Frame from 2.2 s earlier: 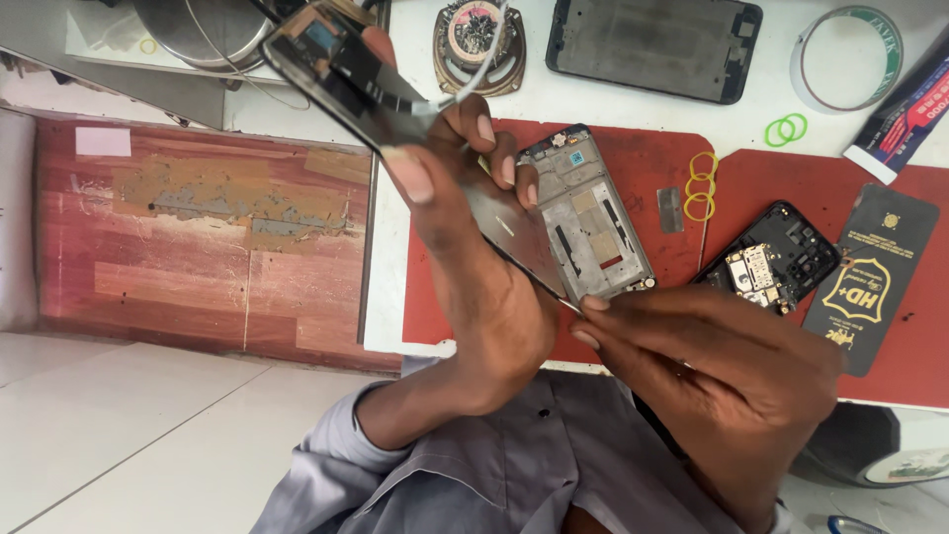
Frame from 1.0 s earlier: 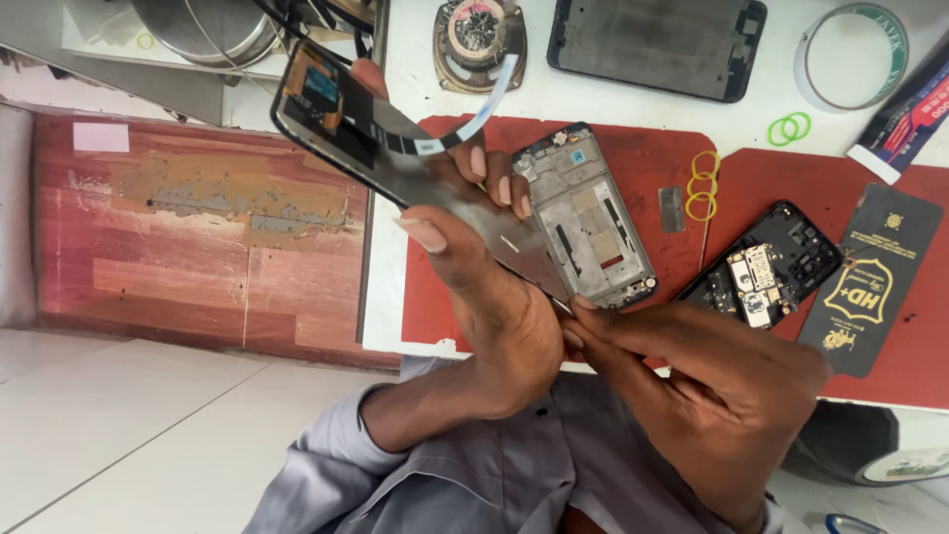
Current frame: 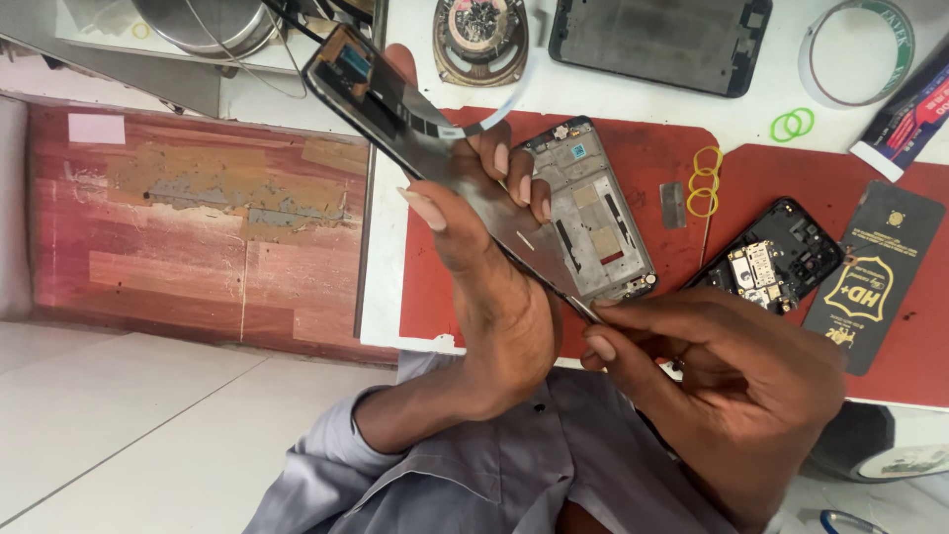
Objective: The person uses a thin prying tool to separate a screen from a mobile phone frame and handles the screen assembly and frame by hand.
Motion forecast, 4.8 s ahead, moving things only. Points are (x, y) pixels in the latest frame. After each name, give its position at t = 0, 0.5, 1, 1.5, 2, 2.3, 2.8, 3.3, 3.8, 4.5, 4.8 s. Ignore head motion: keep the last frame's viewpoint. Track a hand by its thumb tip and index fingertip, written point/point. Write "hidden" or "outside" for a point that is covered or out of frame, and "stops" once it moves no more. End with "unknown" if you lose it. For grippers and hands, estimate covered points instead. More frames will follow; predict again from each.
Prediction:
phone screen with orange flex cable: (445, 175) (447, 179) (477, 188) (481, 195) (524, 218) (494, 173) (475, 172) (505, 185) (596, 154) (584, 166) (585, 175)
thin metal tweezers: (652, 353) (639, 350) (642, 350) (642, 359) (664, 357) (679, 357) (652, 356) (645, 362) (715, 337) (692, 319) (699, 318)
left hand: (405, 212)/(498, 166) (526, 281)/(438, 233) (520, 276)/(462, 228) (545, 300)/(496, 230) (550, 303)/(522, 200) (503, 254)/(487, 138) (484, 216)/(441, 134) (488, 242)/(489, 138) (599, 155)/(511, 44) (588, 164)/(502, 49) (580, 169)/(512, 61)
right hand: (604, 327)/(626, 297) (596, 330)/(619, 300) (600, 326)/(617, 294) (594, 326)/(619, 293) (598, 339)/(629, 320) (625, 329)/(654, 306) (597, 329)/(622, 288) (594, 323)/(622, 292) (636, 312)/(643, 282) (653, 289)/(638, 281) (650, 291)/(651, 286)

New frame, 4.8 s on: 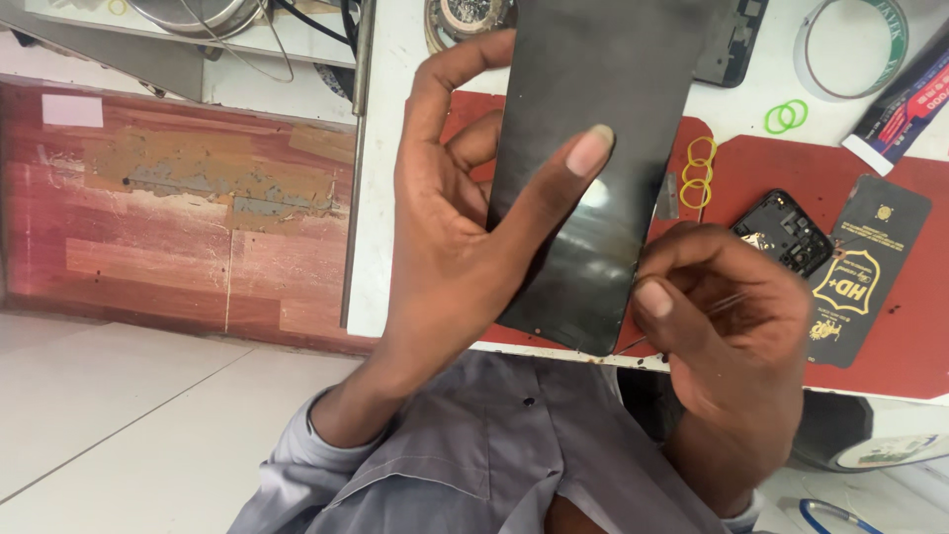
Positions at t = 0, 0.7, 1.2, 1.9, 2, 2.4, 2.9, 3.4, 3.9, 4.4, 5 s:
phone screen with orange flex cable: (590, 160) (530, 180) (547, 165) (656, 292) (636, 310) (594, 252) (576, 272) (570, 253) (565, 246) (574, 247) (590, 290)
thin metal tweezers: (704, 311) hidden hidden (773, 184) stops
left hand: (586, 153)/(515, 37) (521, 165)/(495, 98) (498, 141)/(583, 139) (634, 249)/(639, 146) (631, 255)/(663, 165) (551, 220)/(563, 172) (557, 184)/(579, 153) (577, 216)/(561, 192) (579, 212)/(545, 188) (588, 227)/(550, 178) (593, 300)/(566, 254)
right hand: (651, 284)/(651, 279) (708, 170)/(725, 168) (674, 215)/(682, 195) (685, 374)/(683, 314) (656, 407)/(644, 344) (655, 269)/(682, 235) (662, 292)/(660, 272) (646, 303)/(647, 266) (629, 281)/(634, 240) (619, 254)/(634, 219) (737, 263)/(745, 243)

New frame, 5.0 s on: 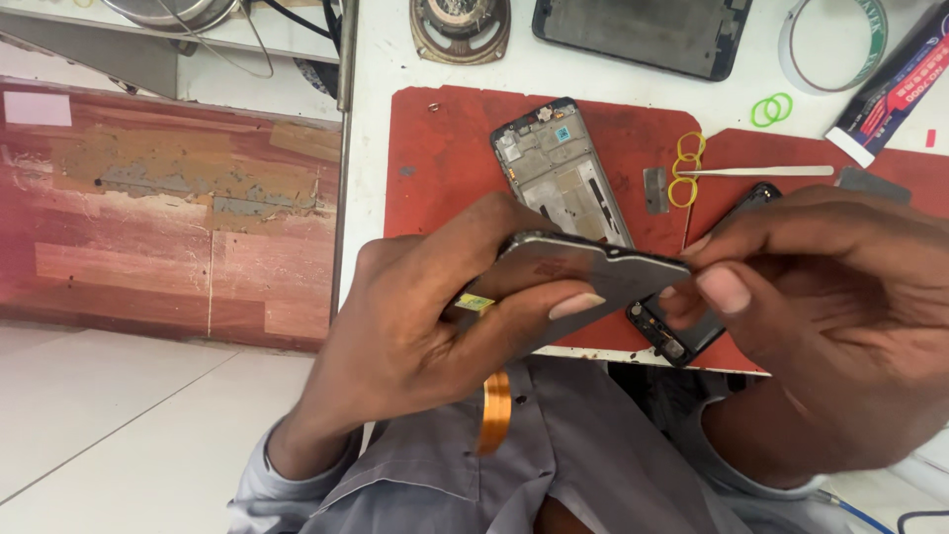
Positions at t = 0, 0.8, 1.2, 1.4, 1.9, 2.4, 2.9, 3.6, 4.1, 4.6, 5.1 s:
phone screen with orange flex cable: (571, 289) (566, 283) (567, 279) (570, 282) (558, 300) (565, 290) (588, 302) (549, 302) (559, 303) (558, 316) (567, 303)
left hand: (573, 299)/(546, 252) (554, 312)/(542, 262) (567, 307)/(556, 255) (557, 314)/(548, 262) (556, 329)/(552, 269) (529, 309)/(541, 270) (554, 330)/(568, 270) (557, 324)/(529, 284) (563, 325)/(545, 282) (566, 345)/(548, 297) (557, 330)/(540, 287)
right hand: (717, 259)/(725, 238) (636, 245)/(645, 228) (665, 235)/(690, 218) (681, 238)/(705, 226) (632, 281)/(640, 250) (627, 231)/(647, 226) (658, 254)/(695, 241) (862, 311)/(817, 311) (684, 267)/(712, 236) (658, 294)/(678, 264) (629, 258)/(658, 251)

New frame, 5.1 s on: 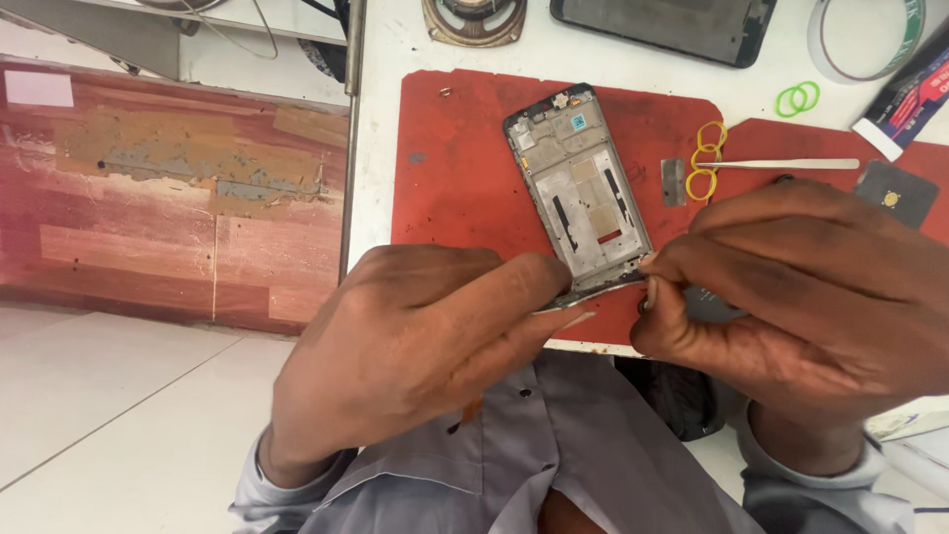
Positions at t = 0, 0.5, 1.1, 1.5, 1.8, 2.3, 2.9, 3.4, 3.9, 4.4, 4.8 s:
phone screen with orange flex cable: (575, 300) (558, 287) (618, 291) (632, 288) (646, 286) (653, 277) (661, 274) (694, 301) (691, 289) stops
left hand: (565, 326)/(548, 282) (566, 291)/(544, 255) (544, 251)/(555, 191) (557, 290)/(568, 247) (572, 304)/(586, 263) (567, 294)/(570, 255) (573, 310)/(561, 272) (563, 312)/(573, 286) (564, 296)/(574, 265) (573, 278)/(581, 254) (589, 269)/(570, 243)
right hand: (640, 253)/(671, 246) (820, 271)/(785, 260) (674, 262)/(658, 239) (692, 266)/(680, 234) (700, 265)/(686, 231) (695, 260)/(690, 219) (692, 254)/(699, 228) (749, 256)/(753, 246) (756, 259)/(762, 254) (758, 260)/(765, 262) (750, 258)/(756, 279)

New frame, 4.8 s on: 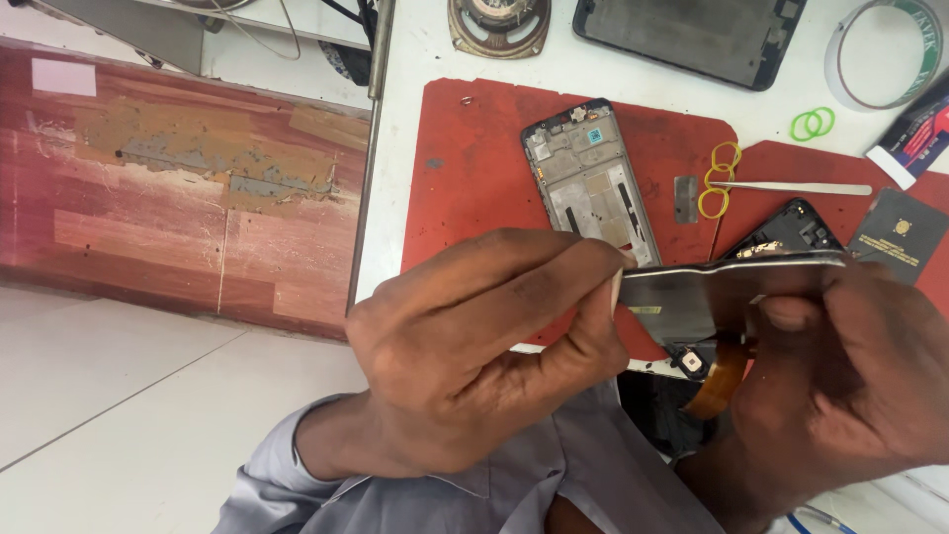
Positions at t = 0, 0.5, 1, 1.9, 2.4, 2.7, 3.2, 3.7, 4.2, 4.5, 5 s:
phone screen with orange flex cable: (715, 304) (704, 306) (726, 299) (663, 292) (678, 318) (683, 314) (675, 296) (690, 309) (710, 316) (682, 312) (670, 303)
left hand: (620, 276)/(603, 250) (601, 284)/(584, 247) (617, 262)/(611, 220) (566, 239)/(574, 216) (587, 282)/(588, 219) (620, 281)/(621, 254) (607, 268)/(620, 230) (596, 296)/(619, 266) (616, 297)/(619, 269) (589, 294)/(599, 279) (573, 281)/(586, 255)
right hand: (772, 274)/(776, 296) (751, 282)/(745, 289) (783, 292)/(751, 272) (726, 270)/(730, 243) (746, 268)/(721, 239) (754, 270)/(724, 236) (743, 262)/(739, 225) (741, 277)/(721, 273) (762, 301)/(750, 293) (747, 292)/(762, 299) (730, 285)/(752, 295)

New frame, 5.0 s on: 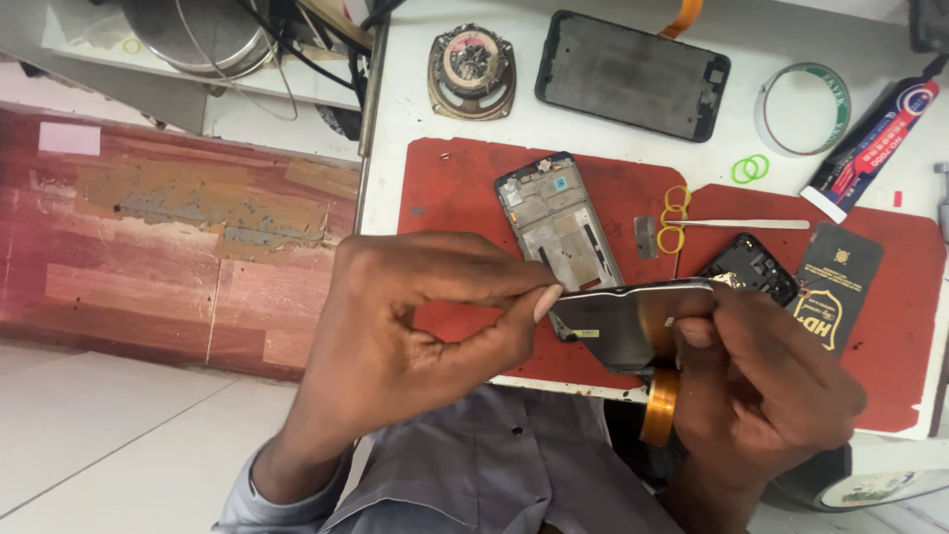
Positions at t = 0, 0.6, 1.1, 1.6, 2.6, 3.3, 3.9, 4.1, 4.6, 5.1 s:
phone screen with orange flex cable: (638, 322) (639, 320) (661, 318) (662, 331) (655, 329) (670, 313) (680, 268) (688, 248) (704, 225) (705, 226)
left hand: (543, 301)/(553, 277) (551, 293)/(542, 268) (579, 285)/(570, 250) (601, 316)/(612, 277) (613, 306)/(626, 252) (621, 325)/(626, 297) (608, 343)/(620, 317) (614, 345)/(627, 320) (609, 360)/(626, 328) (621, 345)/(628, 297)
right hand: (688, 303)/(709, 311) (688, 298)/(706, 284) (718, 291)/(703, 276) (718, 295)/(679, 288) (702, 285)/(670, 261) (724, 254)/(667, 255) (736, 229)/(688, 241) (742, 230)/(689, 265) (752, 211)/(704, 241) (682, 266)/(728, 215)

